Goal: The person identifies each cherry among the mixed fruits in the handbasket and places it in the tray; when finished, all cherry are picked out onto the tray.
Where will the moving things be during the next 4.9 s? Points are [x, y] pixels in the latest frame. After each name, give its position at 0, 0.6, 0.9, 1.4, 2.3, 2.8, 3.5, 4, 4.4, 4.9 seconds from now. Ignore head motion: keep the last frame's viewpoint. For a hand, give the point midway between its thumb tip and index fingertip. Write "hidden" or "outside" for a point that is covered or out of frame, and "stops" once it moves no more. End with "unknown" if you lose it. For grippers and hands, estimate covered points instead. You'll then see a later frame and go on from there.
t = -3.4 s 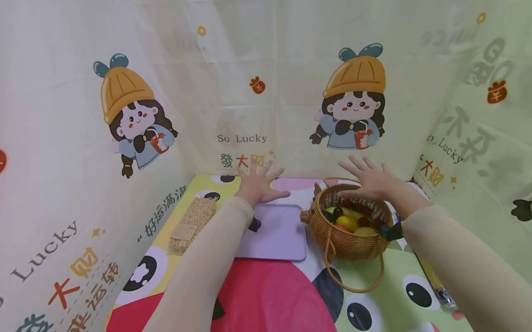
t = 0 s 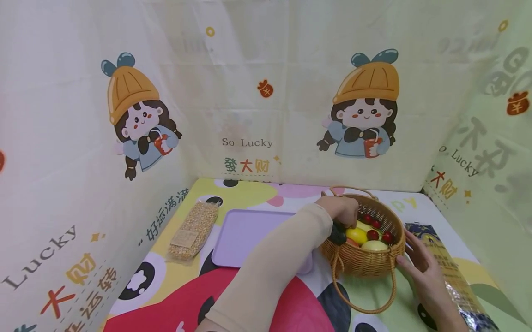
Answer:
dark red cherry: hidden hidden hidden [339, 221] [290, 219] [291, 225] stops
left hand: [352, 228] [362, 226] [367, 230] [344, 224] [294, 222] [294, 228] [300, 220] [330, 225] [367, 231] [370, 228]

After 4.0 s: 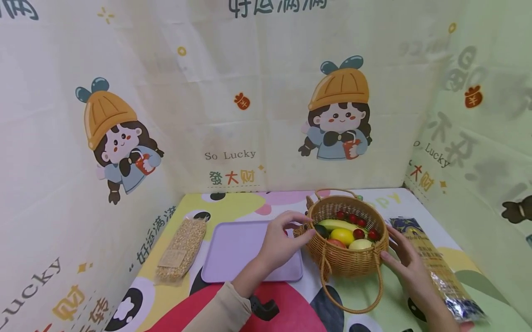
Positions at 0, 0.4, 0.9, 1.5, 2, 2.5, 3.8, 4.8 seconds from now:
dark red cherry: [358, 234] [358, 234] [358, 234] [358, 234] hidden hidden [323, 209] [262, 227]
left hand: [314, 228] [350, 231] [355, 227] [362, 233] [363, 236] [364, 234] [328, 214] [265, 228]

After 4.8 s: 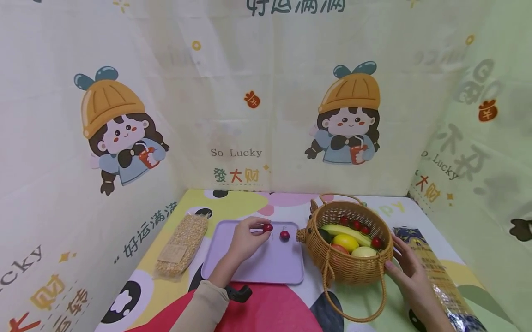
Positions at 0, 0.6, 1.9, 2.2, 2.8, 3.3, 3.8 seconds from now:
left hand: [270, 229] [261, 234] [304, 228] [334, 233] [363, 237] [368, 234] [379, 238]

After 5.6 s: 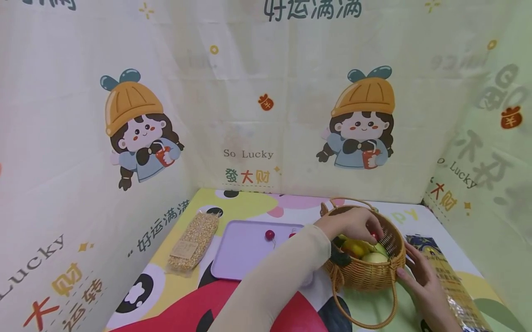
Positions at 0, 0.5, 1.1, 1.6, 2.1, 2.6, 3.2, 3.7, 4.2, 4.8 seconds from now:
dark red cherry: [374, 236] [366, 241] [318, 237] [257, 228] [245, 234] stops
left hand: [382, 243] [377, 248] [325, 240] [260, 229] [247, 235] [245, 238] [245, 238] [264, 234] [323, 245] [366, 229]

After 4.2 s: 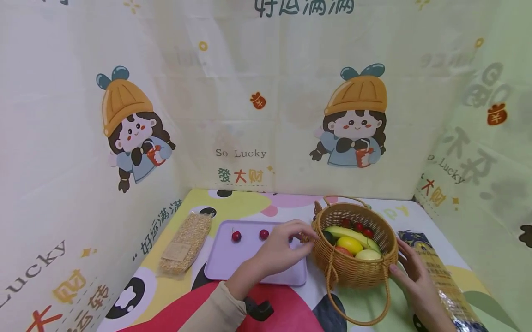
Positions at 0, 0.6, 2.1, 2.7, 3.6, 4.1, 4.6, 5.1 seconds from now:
red cherry: [367, 233] [367, 233] hidden hidden [371, 229] [366, 244] [328, 252] [294, 254]
left hand: [316, 244] [359, 227] [375, 246] [378, 247] [376, 236] [370, 248] [329, 255] [296, 259]

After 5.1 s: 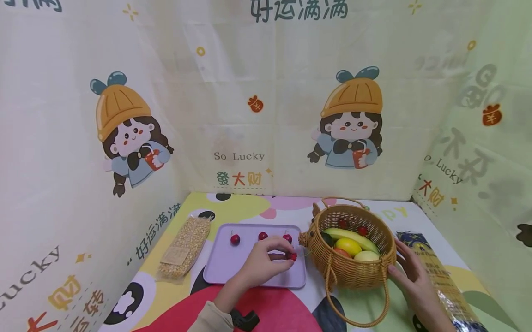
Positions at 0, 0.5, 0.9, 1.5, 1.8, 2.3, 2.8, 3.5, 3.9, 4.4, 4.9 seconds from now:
red cherry: [292, 255] [289, 264] [289, 270] [289, 269] [289, 269] [289, 269] hidden hidden hidden hidden hidden
left hand: [295, 260] [292, 270] [292, 276] [295, 267] [311, 260] [356, 239] [369, 230] [373, 240] [373, 242] [362, 242] [369, 234]

